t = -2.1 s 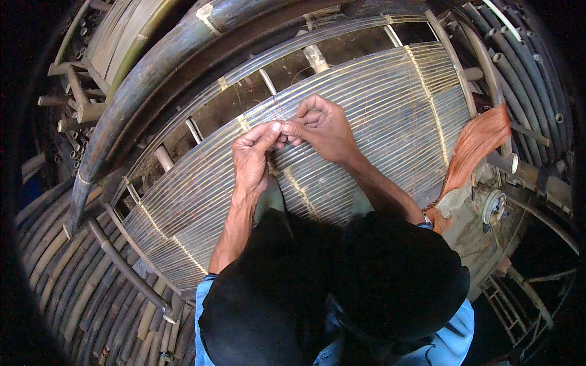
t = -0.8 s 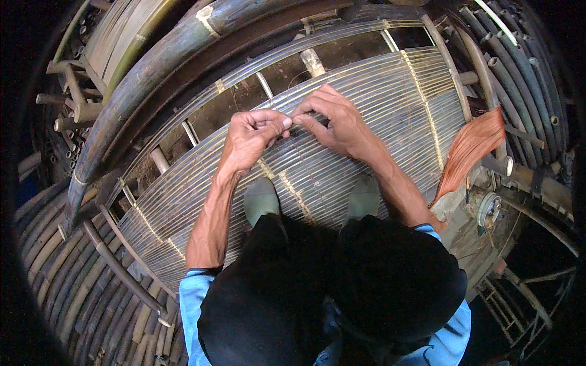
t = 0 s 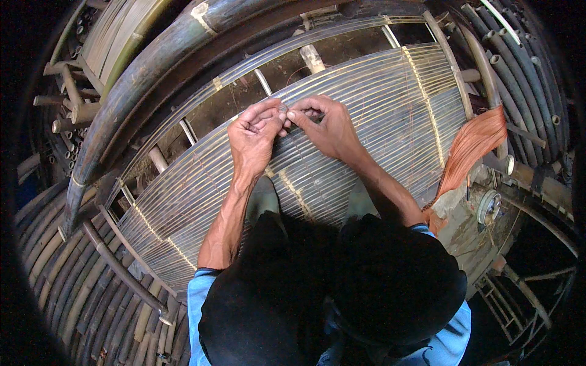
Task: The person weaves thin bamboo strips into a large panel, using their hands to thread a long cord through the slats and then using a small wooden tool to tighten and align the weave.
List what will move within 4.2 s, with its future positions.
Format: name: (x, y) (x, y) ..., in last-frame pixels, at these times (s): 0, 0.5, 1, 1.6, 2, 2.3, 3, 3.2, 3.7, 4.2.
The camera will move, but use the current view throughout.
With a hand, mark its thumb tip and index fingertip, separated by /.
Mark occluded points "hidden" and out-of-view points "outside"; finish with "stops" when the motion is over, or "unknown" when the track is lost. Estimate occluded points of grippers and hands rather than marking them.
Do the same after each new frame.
thin orange cord: (284, 112) (288, 115) (284, 116) (283, 119) (286, 124) (285, 131) (308, 117) (303, 103) (296, 107) (296, 105)
left hand: (282, 115)/(280, 102) (285, 117)/(279, 101) (279, 116)/(270, 101) (286, 133)/(279, 114) (276, 133)/(277, 129) (260, 151)/(268, 178) (312, 110)/(304, 85) (292, 109)/(292, 103) (291, 108)/(294, 99) (294, 108)/(286, 94)
right hand: (291, 116)/(292, 110) (293, 116)/(289, 110) (291, 122)/(287, 111) (293, 120)/(287, 113) (297, 119)/(292, 113) (298, 133)/(298, 125) (301, 122)/(307, 110) (317, 97)/(319, 92) (296, 110)/(308, 99) (300, 107)/(297, 104)

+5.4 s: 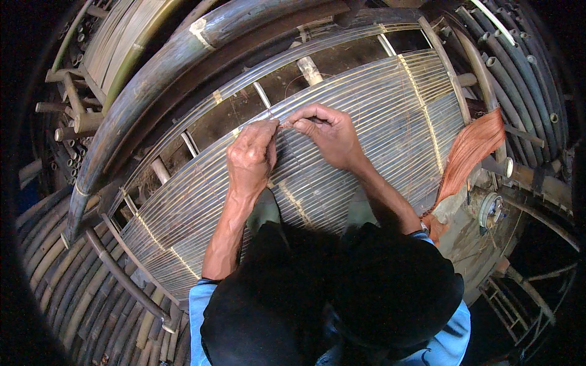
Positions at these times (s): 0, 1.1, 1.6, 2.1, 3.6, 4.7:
thin orange cord: (285, 125) hidden (306, 139) stops
thin orange cord: hidden hidden (444, 172) (404, 183) (151, 169) (167, 159)
left hand: (269, 138)/(276, 122) (295, 261)/(270, 242) (289, 210)/(292, 192) (324, 185)/(319, 169) (82, 218)/(83, 210) (149, 200)/(150, 197)
right hand: (296, 124)/(290, 120) (283, 189)/(279, 183) (441, 168)/(441, 168) (403, 184)/(404, 184) (233, 164)/(235, 159) (189, 129)/(211, 128)

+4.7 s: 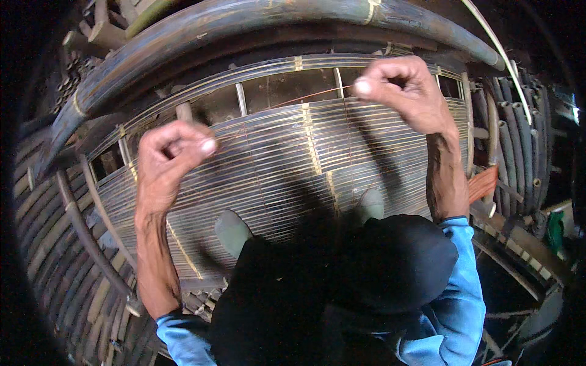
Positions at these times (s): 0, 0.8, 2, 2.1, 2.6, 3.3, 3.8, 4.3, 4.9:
thin orange cord: (288, 102) (300, 134) (241, 169) (248, 163) (245, 144) (156, 149) (253, 153) (249, 145) (245, 148)
left hand: (215, 145)/(213, 141) (209, 178)/(209, 177) (234, 171)/(231, 164) (235, 163)/(232, 155) (151, 160)/(156, 166) (92, 159)/(97, 162) (191, 148)/(196, 142) (242, 148)/(244, 145) (247, 155)/(247, 143)
right hand: (356, 86)/(361, 98) (422, 88)/(418, 75) (254, 186)/(257, 181) (260, 177)/(261, 174) (358, 131)/(362, 137) (406, 152)/(408, 153) (399, 132)/(406, 131) (260, 138)/(260, 132) (244, 144)/(244, 138)

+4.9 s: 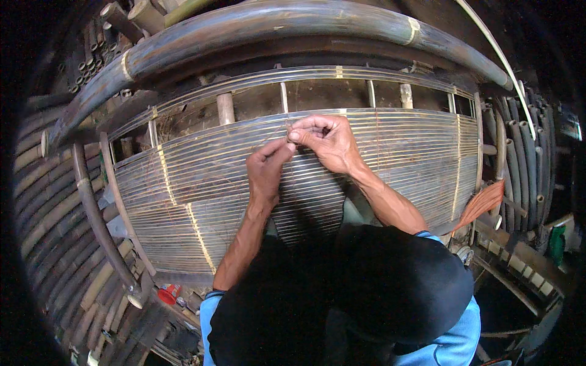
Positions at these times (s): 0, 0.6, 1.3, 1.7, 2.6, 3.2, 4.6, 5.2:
thin orange cord: (291, 141) (290, 148) (291, 147) (255, 148) (152, 201) (154, 181) (156, 184) (174, 136)
left hand: (293, 147)/(291, 138) (282, 130)/(289, 126) (284, 132)/(291, 129) (139, 218)/(139, 215) (158, 237)/(160, 236) (156, 201)/(164, 202) (167, 201)/(174, 199) (150, 174)/(153, 172)
right hand: (292, 135)/(291, 131) (293, 155)/(291, 150) (295, 149)/(297, 150) (331, 115)/(333, 111) (153, 158)/(148, 159) (147, 155)/(152, 152) (140, 161)/(144, 165) (200, 95)/(202, 97)

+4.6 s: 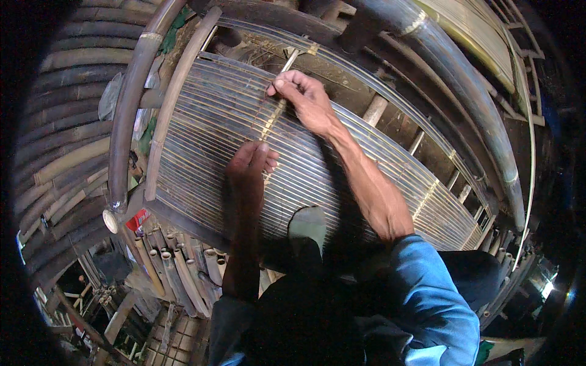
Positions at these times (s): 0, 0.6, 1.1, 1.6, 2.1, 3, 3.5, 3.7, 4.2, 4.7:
thin orange cord: (267, 119) (352, 103) (255, 148) (260, 154) (207, 140) (273, 124) (254, 119) (255, 118) (312, 72) (461, 108)
left hand: (263, 146)/(269, 148) (298, 112)/(298, 111) (240, 176)/(242, 174) (231, 165)/(236, 161) (87, 164)/(87, 161) (233, 137)/(235, 138) (243, 150)/(243, 150) (243, 148)/(244, 148) (260, 116)/(259, 110) (388, 134)/(385, 127)
right hand: (277, 81)/(270, 88) (397, 96)/(392, 96) (274, 123)/(288, 114) (285, 144)/(286, 137) (330, 111)/(334, 105) (317, 108)/(321, 104) (272, 88)/(264, 84) (264, 88)/(265, 82) (375, 31)/(353, 31) (512, 99)/(504, 94)

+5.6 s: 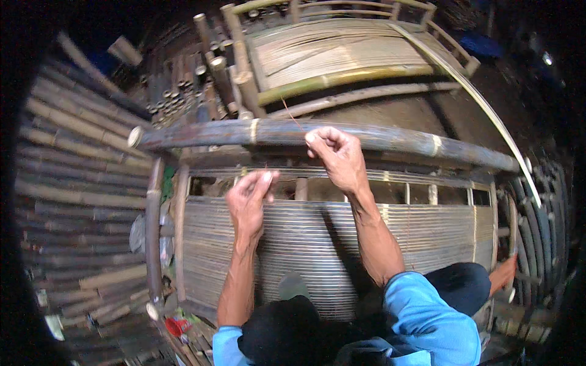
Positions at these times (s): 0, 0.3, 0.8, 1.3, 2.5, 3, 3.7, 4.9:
thin orange cord: (300, 137) (266, 154) (261, 173) (266, 176) (248, 188) (247, 189) (250, 191) (238, 232)
left hand: (269, 177)/(272, 174) (254, 159)/(261, 153) (242, 162)/(249, 155) (256, 180)/(259, 176) (248, 192)/(248, 183) (247, 196)/(240, 179) (243, 193)/(228, 175) (234, 243)/(168, 313)
right hand: (309, 138)/(306, 140) (284, 164)/(285, 165) (276, 180)/(278, 181) (277, 184)/(260, 158) (253, 191)/(255, 193) (257, 183)/(265, 169) (253, 193)/(258, 180) (256, 209)/(253, 197)

